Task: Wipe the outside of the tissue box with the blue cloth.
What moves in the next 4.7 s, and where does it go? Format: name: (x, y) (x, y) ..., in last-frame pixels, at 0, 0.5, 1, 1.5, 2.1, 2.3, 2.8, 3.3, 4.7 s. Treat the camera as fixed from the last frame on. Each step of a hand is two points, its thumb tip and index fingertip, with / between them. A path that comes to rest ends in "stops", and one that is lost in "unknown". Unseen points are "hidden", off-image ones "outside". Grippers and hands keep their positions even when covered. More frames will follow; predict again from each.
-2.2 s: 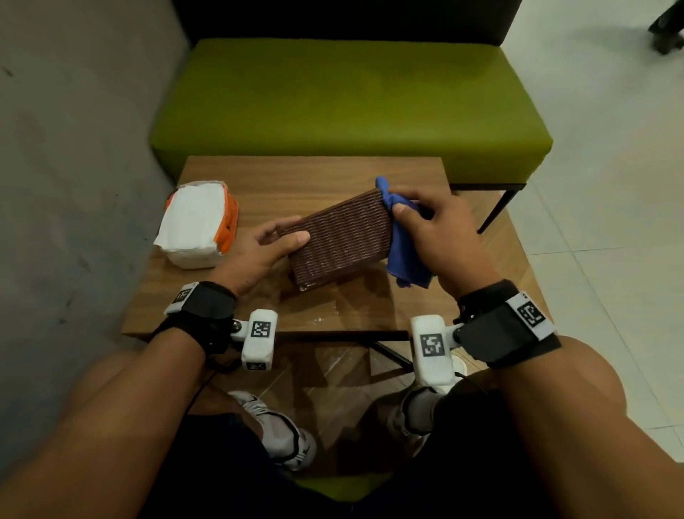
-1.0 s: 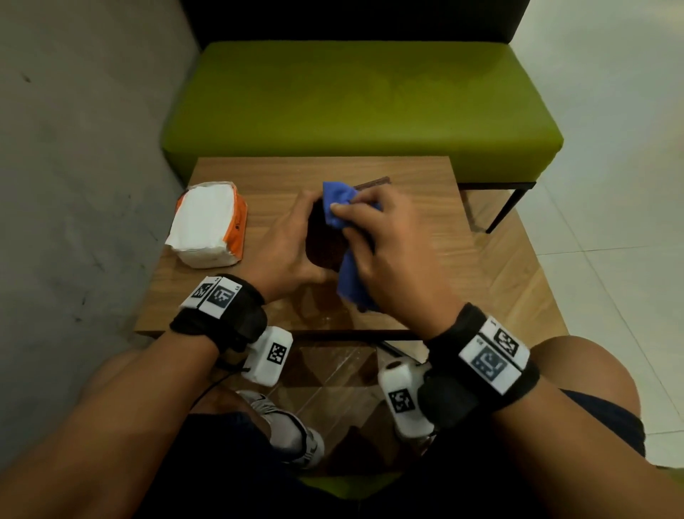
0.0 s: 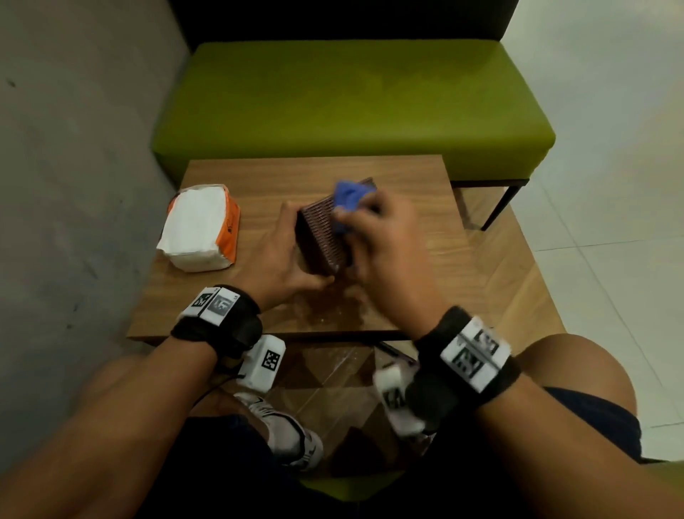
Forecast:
brown woven tissue box: (331, 230) (339, 228) (346, 228) (335, 236) (362, 239) (341, 246) (352, 235) (349, 237) (354, 230)
blue cloth: (351, 200) (390, 239) (384, 247) (380, 241) (306, 251) (387, 227) (344, 254) (322, 248) (393, 235)
left hand: (335, 276)/(315, 214) (341, 287)/(313, 205) (353, 276)/(330, 211) (332, 288)/(314, 214) (322, 287)/(312, 251) (323, 301)/(308, 239) (323, 298)/(306, 236) (326, 301)/(307, 241) (354, 276)/(344, 206)
right hand: (350, 230)/(341, 217) (385, 204)/(381, 189) (384, 211)/(382, 194) (381, 222)/(377, 206) (317, 279)/(307, 266) (393, 237)/(388, 223) (362, 281)/(349, 267) (345, 264)/(328, 253) (395, 206)/(390, 193)

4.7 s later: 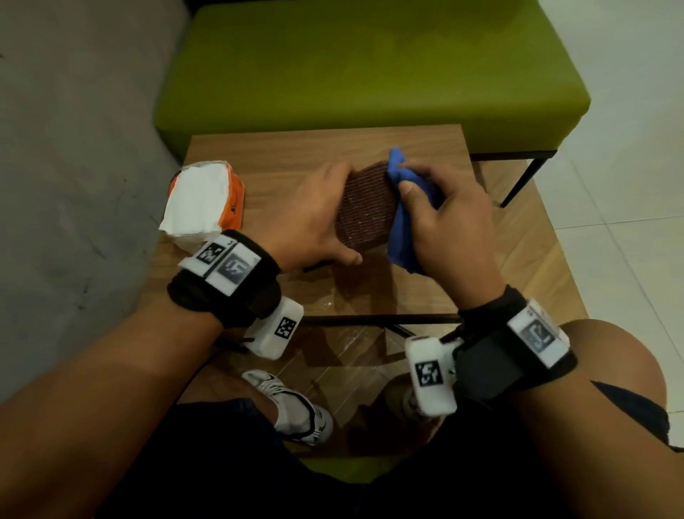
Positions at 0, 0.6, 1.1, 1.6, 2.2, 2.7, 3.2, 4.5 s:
brown woven tissue box: (362, 209) (349, 216) (341, 215) (352, 209) (356, 209) (329, 207) (358, 217) (337, 225)
blue cloth: (405, 214) (389, 186) (365, 187) (422, 230) (416, 233) (376, 211) (308, 211) (361, 180)
left hand: (362, 259)/(352, 183) (340, 275)/(320, 202) (343, 273)/(320, 203) (336, 273)/(312, 186) (354, 274)/(339, 172) (341, 257)/(316, 180) (326, 279)/(315, 206) (331, 241)/(320, 200)
right hand: (408, 182)/(401, 168) (398, 187)/(389, 176) (368, 224)/(359, 212) (417, 192)/(408, 180) (421, 192)/(412, 178) (378, 207)/(372, 186) (325, 236)/(310, 221) (367, 210)/(367, 175)

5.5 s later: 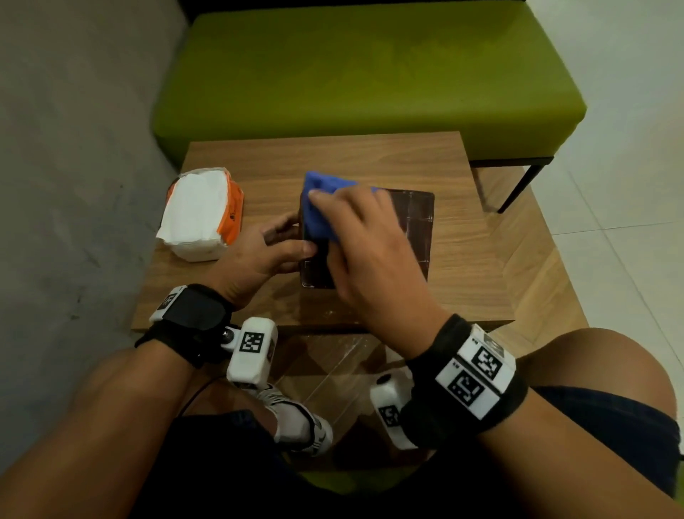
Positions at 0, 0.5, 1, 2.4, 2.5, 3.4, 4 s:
brown woven tissue box: (366, 238) (340, 228) (341, 223) (342, 219) (348, 216) (350, 221) (351, 205)
blue cloth: (323, 200) (371, 185) (350, 185) (378, 181) (336, 219) (382, 177) (404, 169)
dark brown plastic tray: (369, 239) (340, 228) (343, 223) (345, 218) (349, 216) (355, 218) (356, 204)
left hand: (311, 245)/(314, 213) (286, 238)/(296, 213) (295, 235)/(303, 213) (291, 229)/(302, 206) (292, 226)/(301, 202) (312, 206)/(312, 204) (302, 213)/(303, 192)
right hand: (343, 242)/(326, 197) (381, 215)/(375, 189) (358, 221)/(348, 196) (386, 213)/(376, 189) (348, 251)/(337, 232) (402, 202)/(382, 175) (411, 207)/(401, 170)

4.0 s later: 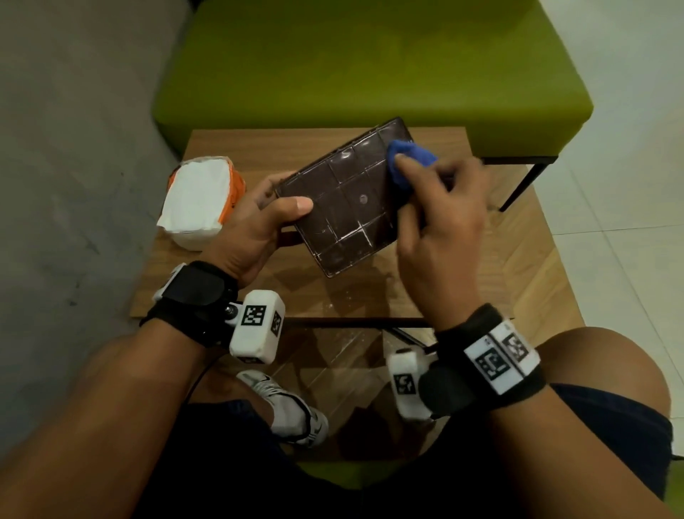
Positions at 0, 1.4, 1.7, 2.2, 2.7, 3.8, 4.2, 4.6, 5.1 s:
brown woven tissue box: (355, 198) (353, 188) (365, 190) (368, 198) (349, 184) (352, 198) (353, 203) (357, 213) (355, 220)
blue cloth: (409, 163) (368, 234) (342, 243) (335, 237) (406, 247) (376, 235) (379, 237) (375, 227) (372, 239)
dark brown plastic tray: (359, 197) (356, 186) (367, 190) (370, 198) (352, 181) (355, 196) (356, 203) (360, 212) (358, 219)
left hand: (306, 204)/(306, 184) (302, 195)/(303, 184) (318, 198)/(313, 188) (321, 198)/(322, 195) (292, 178)/(306, 171) (300, 192)/(310, 192) (299, 196)/(308, 192) (308, 206)/(314, 193) (304, 211)/(311, 199)
right hand: (415, 202)/(406, 164) (376, 248)/(363, 240) (351, 265)/(339, 249) (340, 257)/(332, 243) (417, 262)/(402, 239) (393, 258)/(386, 237) (385, 259)/(379, 234) (390, 251)/(383, 230) (388, 261)/(376, 246)

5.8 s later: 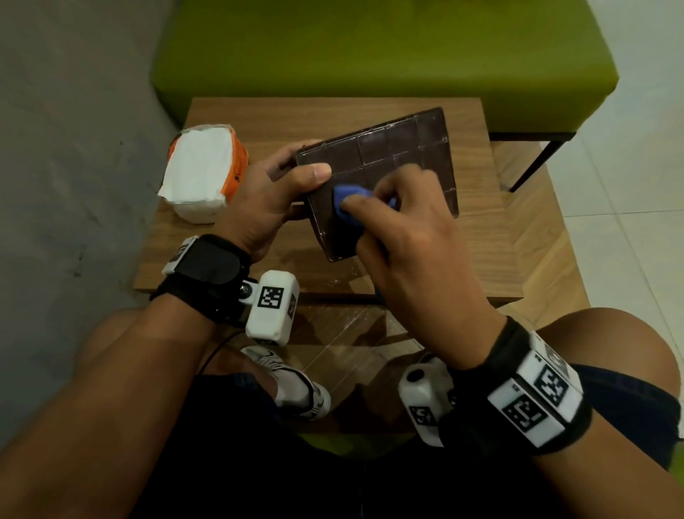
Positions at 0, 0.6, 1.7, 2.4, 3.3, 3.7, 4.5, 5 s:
brown woven tissue box: (374, 184) (383, 182) (369, 180) (366, 210) (361, 208) (367, 201) (364, 167) (368, 163)
blue cloth: (351, 200) (334, 210) (357, 251) (445, 188) (400, 196) (420, 188) (356, 238) (345, 214)
dark brown plastic tray: (377, 184) (386, 182) (371, 180) (368, 210) (364, 208) (370, 200) (367, 165) (371, 162)
left hand: (320, 166)/(325, 154) (327, 167)/(337, 168) (314, 166)/(323, 166) (303, 185)/(321, 179) (322, 190)/(328, 165) (312, 188)/(319, 171) (315, 158)/(317, 167) (314, 159)/(321, 172)
right hand: (371, 229)/(361, 212) (343, 231)/(340, 222) (365, 274)/(356, 260) (466, 193)/(453, 170) (424, 163)/(411, 136) (437, 176)/(429, 145) (357, 266)/(345, 244) (349, 249)/(341, 222)

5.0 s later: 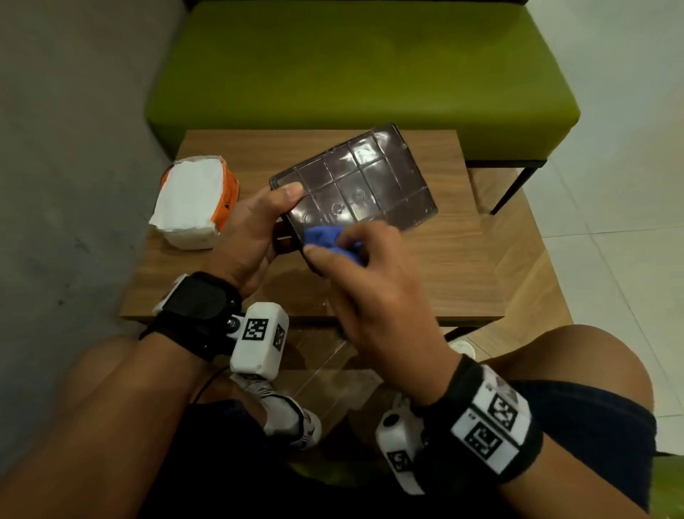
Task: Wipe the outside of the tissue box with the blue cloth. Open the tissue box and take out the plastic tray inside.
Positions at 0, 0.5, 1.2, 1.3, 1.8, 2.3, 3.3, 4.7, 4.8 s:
brown woven tissue box: (352, 193) (337, 202) (329, 178) (335, 173) (337, 207) (318, 203) (331, 209) (322, 217) (322, 215)
blue cloth: (329, 241) (411, 215) (476, 173) (467, 152) (429, 213) (421, 214) stops
dark brown plastic tray: (354, 192) (340, 200) (344, 202) hidden hidden hidden (331, 193) (308, 170) (310, 165)
left hand: (300, 189)/(307, 201) (287, 193)/(303, 188) (318, 215)/(293, 145) (318, 223)/(301, 146) (292, 253)/(309, 193) (315, 245)/(294, 170) (285, 188)/(292, 208) (306, 239)/(284, 181) (305, 237)/(281, 176)
right hand: (334, 274)/(326, 248) (412, 193)/(429, 145) (448, 161)/(486, 153) (447, 142)/(480, 133) (428, 273)/(434, 240) (370, 233)/(370, 221) (364, 161)/(377, 212) (321, 202)/(317, 150) (321, 203)/(319, 142)

